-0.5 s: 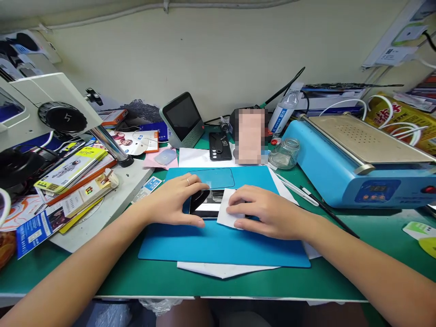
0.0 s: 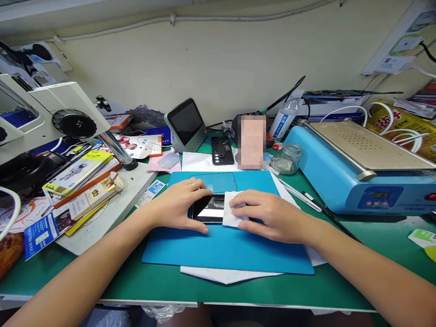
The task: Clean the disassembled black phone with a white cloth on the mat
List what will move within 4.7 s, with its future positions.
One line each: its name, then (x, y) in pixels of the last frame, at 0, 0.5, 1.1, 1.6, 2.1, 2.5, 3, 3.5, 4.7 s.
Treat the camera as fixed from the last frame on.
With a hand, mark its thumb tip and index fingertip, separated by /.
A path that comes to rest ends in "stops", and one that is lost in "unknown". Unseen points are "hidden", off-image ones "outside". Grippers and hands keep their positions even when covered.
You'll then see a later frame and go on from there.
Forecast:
white cleaning cloth: (233, 210) (233, 211) (234, 212) (232, 218) (236, 207) (230, 214) (233, 207) (228, 216) (225, 218)
left hand: (209, 235)/(214, 196) (210, 231)/(214, 195) (210, 234)/(214, 196) (210, 233)/(215, 196) (210, 227)/(214, 195) stops
right hand: (239, 225)/(230, 219) (240, 225)/(231, 220) (240, 223)/(234, 220) (240, 224)/(234, 221) (240, 217)/(233, 215) (238, 219)/(231, 218) (238, 216)/(232, 215) (239, 218)/(231, 218) (237, 224)/(230, 221)

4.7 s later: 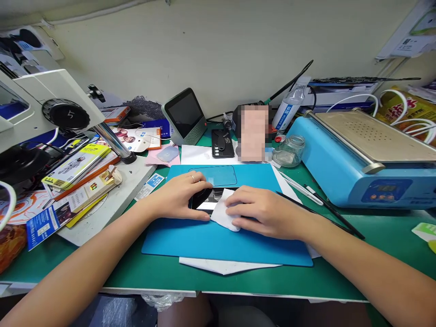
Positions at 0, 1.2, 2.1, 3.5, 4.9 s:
white cleaning cloth: (224, 211) (226, 209) (228, 198) (230, 206) (221, 216)
right hand: (236, 216)/(229, 214) (237, 213)/(231, 212) (236, 206)/(231, 205) (235, 213)/(232, 214) (236, 234)/(227, 220)

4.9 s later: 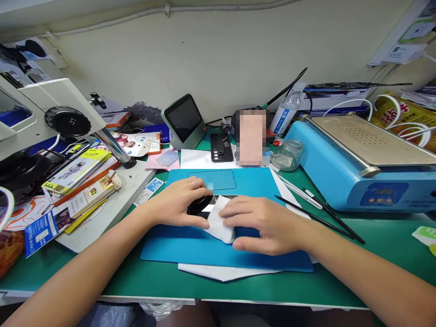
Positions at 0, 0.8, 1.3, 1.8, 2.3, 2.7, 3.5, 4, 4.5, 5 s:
white cleaning cloth: (219, 221) (217, 209) (215, 218) (214, 214) (230, 219) (233, 209) (229, 216) (235, 209) (228, 217) (235, 211)
left hand: (210, 231)/(213, 196) (213, 216)/(221, 194) (211, 214)/(220, 201) (210, 214)/(218, 198) (210, 230)/(218, 195) (211, 230)/(218, 196) (211, 229)/(219, 197) (211, 229)/(218, 197) (204, 229)/(204, 197) (198, 233)/(186, 203)
right hand: (235, 239)/(225, 225) (232, 249)/(214, 217) (232, 244)/(217, 220) (232, 244)/(218, 219) (234, 233)/(232, 224) (235, 227)/(228, 219) (235, 232)/(228, 221) (234, 225)/(228, 219) (236, 230)/(228, 223) (239, 229)/(237, 222)

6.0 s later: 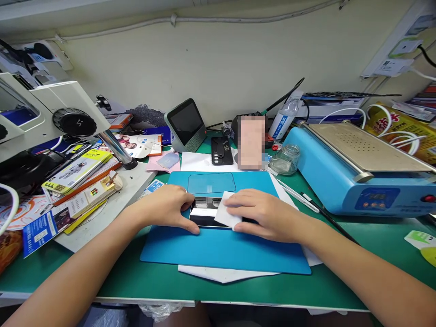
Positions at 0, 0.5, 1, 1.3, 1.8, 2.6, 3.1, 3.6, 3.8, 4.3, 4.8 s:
white cleaning cloth: (228, 211) (229, 224) (229, 211) (230, 214) (238, 229) (246, 219) (244, 217) (243, 222) (241, 212) (226, 220) (229, 217)
left hand: (202, 232)/(183, 212) (202, 232)/(182, 212) (203, 228)/(182, 212) (203, 227)/(182, 213) (202, 224)/(182, 213) (204, 225)/(181, 212) (203, 223)/(182, 212) (203, 223)/(181, 213) (202, 215)/(181, 213) (203, 219)/(181, 213) (202, 219)/(181, 213)
right hand: (234, 234)/(225, 220) (233, 240)/(228, 228) (233, 228)/(226, 221) (234, 229)/(230, 226) (240, 222)/(236, 230) (244, 213)/(242, 224) (245, 214)/(242, 225) (242, 217)/(237, 226) (238, 218)/(231, 220) (234, 231)/(223, 224) (231, 239)/(221, 224)

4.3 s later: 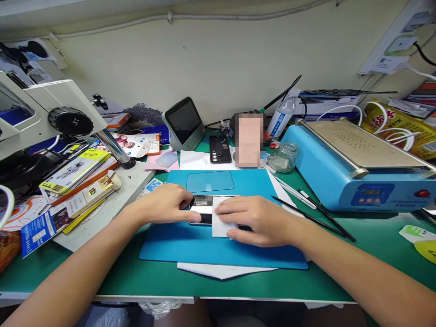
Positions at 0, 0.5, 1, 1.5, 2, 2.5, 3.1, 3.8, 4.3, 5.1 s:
white cleaning cloth: (223, 217) (226, 214) (214, 209) (213, 217) (210, 213) (200, 211) (202, 210) (198, 210) (201, 213) (219, 216)
right hand: (232, 228)/(221, 221) (229, 236)/(219, 222) (226, 250)/(209, 215) (224, 251)/(208, 220) (211, 249)/(202, 216) (209, 262)/(196, 209) (208, 264)/(195, 208) (204, 257)/(191, 215) (204, 252)/(193, 221) (219, 234)/(222, 227)

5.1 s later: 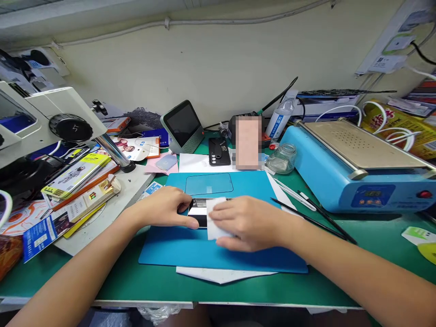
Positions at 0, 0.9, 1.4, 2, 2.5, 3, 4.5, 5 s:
white cleaning cloth: (218, 219) (218, 220) (220, 206) (220, 217) (221, 228) (234, 218) (218, 223) (230, 216)
right hand: (217, 238)/(220, 230) (219, 222)/(223, 222) (217, 241)/(211, 214) unknown

